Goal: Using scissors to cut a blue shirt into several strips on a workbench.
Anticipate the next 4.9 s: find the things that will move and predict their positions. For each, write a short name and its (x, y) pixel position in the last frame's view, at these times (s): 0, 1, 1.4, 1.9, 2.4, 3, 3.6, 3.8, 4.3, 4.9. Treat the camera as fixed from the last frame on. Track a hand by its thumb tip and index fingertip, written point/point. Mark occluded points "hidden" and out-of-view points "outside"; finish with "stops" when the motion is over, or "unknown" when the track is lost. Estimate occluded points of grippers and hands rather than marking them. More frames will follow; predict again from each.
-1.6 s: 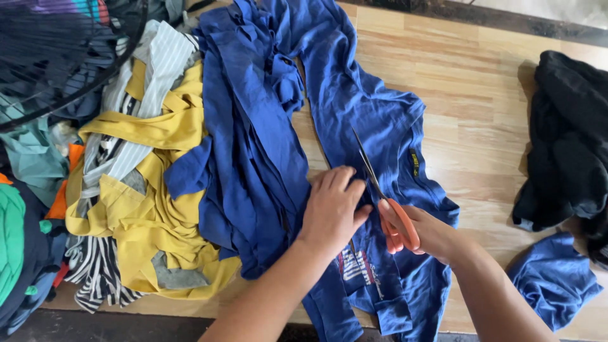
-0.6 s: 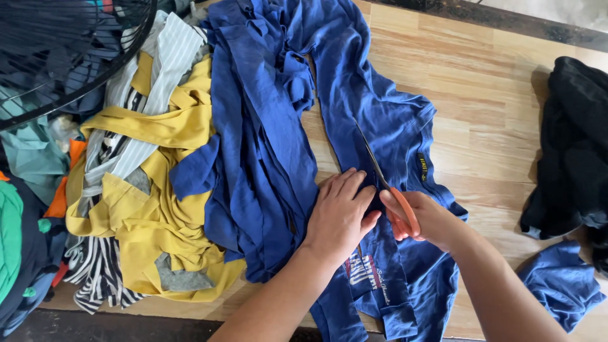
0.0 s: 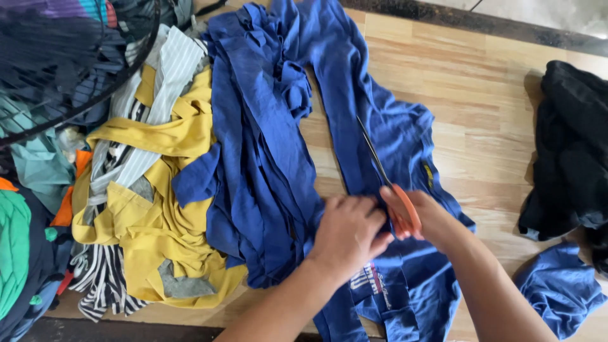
orange-handled scissors: (389, 186) (391, 181) (384, 172) (379, 157) (374, 136) (368, 127) (361, 112) (361, 100) (371, 99) (438, 194)
blue shirt: (394, 157) (403, 164) (402, 162) (397, 155) (402, 155) (398, 168) (394, 177) (394, 176) (401, 185) (453, 201)
left hand: (387, 242)/(381, 221) (383, 222)/(380, 199) (384, 221)/(381, 198) (385, 221)/(381, 198) (385, 222)/(376, 207) (385, 222)/(377, 206) (384, 221)/(378, 207) (383, 221)/(377, 210) (376, 211)/(376, 205) (373, 240)/(354, 213)
right hand: (387, 186)/(397, 223) (394, 181)/(395, 220) (385, 171)/(387, 204) (380, 152)/(385, 188) (375, 134)/(375, 171) (364, 124)/(374, 162) (357, 108)/(367, 148) (358, 94)/(363, 140) (370, 94)/(372, 137) (443, 196)/(442, 222)

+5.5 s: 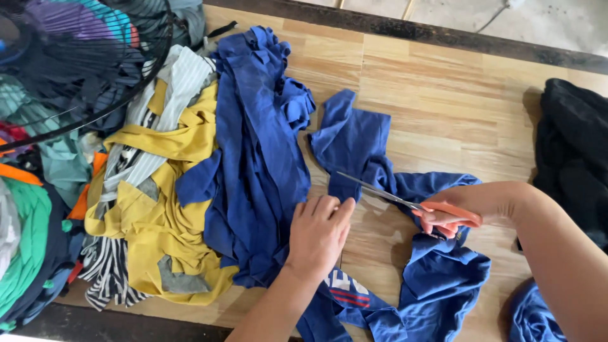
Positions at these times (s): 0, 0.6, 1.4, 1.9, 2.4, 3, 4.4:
orange-handled scissors: (418, 206) (394, 195) (389, 193) (439, 171) (498, 192) (500, 254) (442, 332)
blue shirt: (416, 195) (416, 195) (416, 195) (437, 211) (448, 207) (411, 177) (392, 149)
blue fabric strip with white and red lettering: (350, 290) (339, 297) (339, 300) (338, 298) (336, 170) (363, 186) (363, 186)
left hand: (345, 219)/(350, 203) (340, 233)/(342, 218) (341, 235)/(342, 220) (335, 220)/(331, 200) (291, 42)/(250, 10) (388, 114)/(382, 83) (416, 262)/(418, 258)
right hand: (422, 220)/(431, 234) (403, 212)/(410, 216) (390, 210)/(412, 215) (440, 188)/(449, 190) (492, 209)/(473, 215) (478, 276)/(472, 270) outside

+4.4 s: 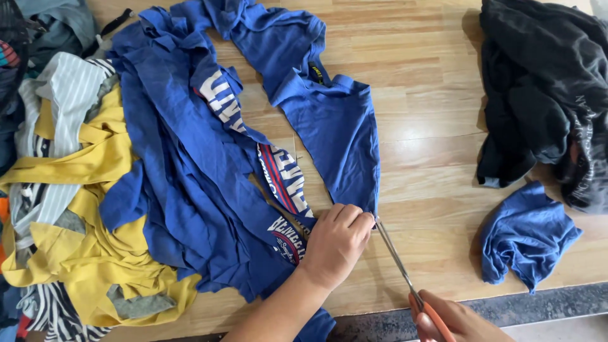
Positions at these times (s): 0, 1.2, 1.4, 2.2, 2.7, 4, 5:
orange-handled scissors: (410, 285) (415, 287) (414, 288) (419, 287) (427, 300) (419, 285) (408, 269)
blue shirt: (323, 114) (330, 124) (330, 125) (334, 131) (336, 129) (343, 145) (344, 152)
left hand: (369, 227)/(369, 223) (376, 252)/(376, 245) (381, 255)/(378, 241) (382, 258)/(386, 252) (381, 258)/(384, 256) (398, 296)/(396, 292) (409, 327)/(401, 327)
right hand: (416, 314)/(412, 314) (419, 305)/(414, 301) (419, 313)/(417, 304) (426, 311)/(417, 311) (427, 322)/(432, 330) (422, 303)/(421, 320) (412, 283)/(415, 305)

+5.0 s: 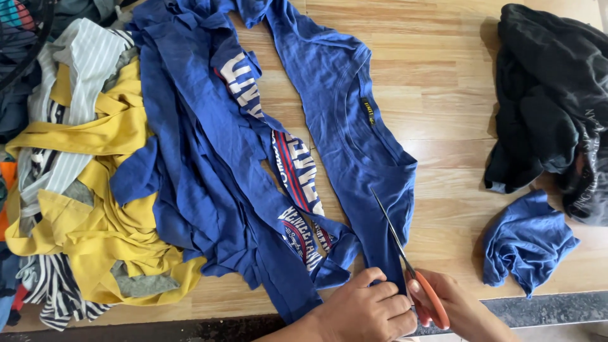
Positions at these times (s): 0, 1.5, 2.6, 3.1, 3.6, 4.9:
orange-handled scissors: (408, 266) (399, 242) (386, 228) (385, 222) (383, 223) (428, 242)
left hand: (410, 321)/(402, 321) (377, 249)/(371, 230) (342, 192)/(327, 157) (347, 195)/(325, 158) (347, 197)/(325, 158) (349, 197)/(326, 150)
right hand: (411, 279)/(413, 301) (403, 255)/(413, 276) (389, 238)/(404, 266) (383, 230)/(400, 260) (382, 234)/(399, 261) (436, 246)/(433, 267)

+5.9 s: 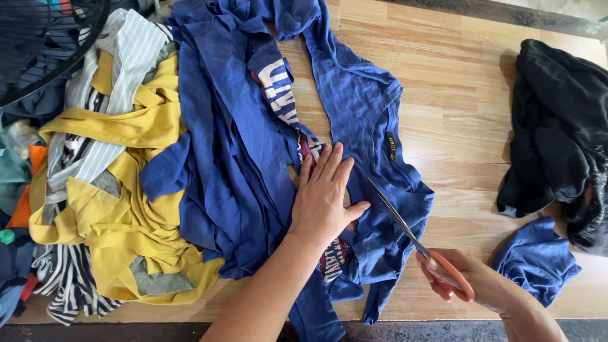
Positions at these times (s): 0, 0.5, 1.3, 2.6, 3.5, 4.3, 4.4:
orange-handled scissors: (423, 250) (415, 243) (400, 231) (381, 193) (416, 240) (409, 227) (408, 227)
blue shirt: (369, 152) (369, 152) (370, 151) (370, 150) (392, 170) stops
left hand: (367, 208)/(348, 158) (368, 210)/(347, 156) (369, 216)/(343, 145) (369, 218)/(345, 144) (391, 257)/(391, 248) (394, 267)/(393, 260) (395, 268)/(393, 261)
right hand: (427, 256)/(425, 276) (420, 250)/(418, 270) (403, 238)/(407, 264) (384, 191)/(381, 226) (424, 247)/(418, 278) (412, 232)/(412, 262) (410, 235)/(417, 268)

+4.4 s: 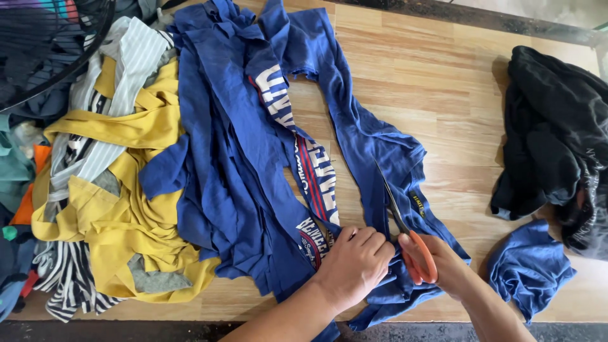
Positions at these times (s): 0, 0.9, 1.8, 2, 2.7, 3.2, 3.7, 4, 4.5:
orange-handled scissors: (402, 226) (399, 231) (399, 232) (400, 228) (395, 209) (391, 193) (401, 182) (399, 185) (395, 193)
blue shirt: (385, 171) (379, 159) (395, 150) (383, 153) (379, 159) (378, 159) (383, 158) (383, 160) (379, 157)
left hand: (388, 265)/(385, 258) (353, 48)/(352, 47) (389, 173)/(384, 171) (392, 268)/(391, 256) (388, 277)/(390, 265) (389, 274)/(396, 254) (396, 295)/(410, 259) (398, 300)/(413, 265) (343, 119)/(350, 89)
right hand: (404, 233)/(412, 267) (398, 235)/(407, 265) (401, 238)/(404, 267) (405, 236)/(406, 265) (394, 213)/(398, 244) (391, 196)/(398, 228) (408, 185)/(408, 219) (400, 191)/(408, 224) (400, 197)/(400, 227)

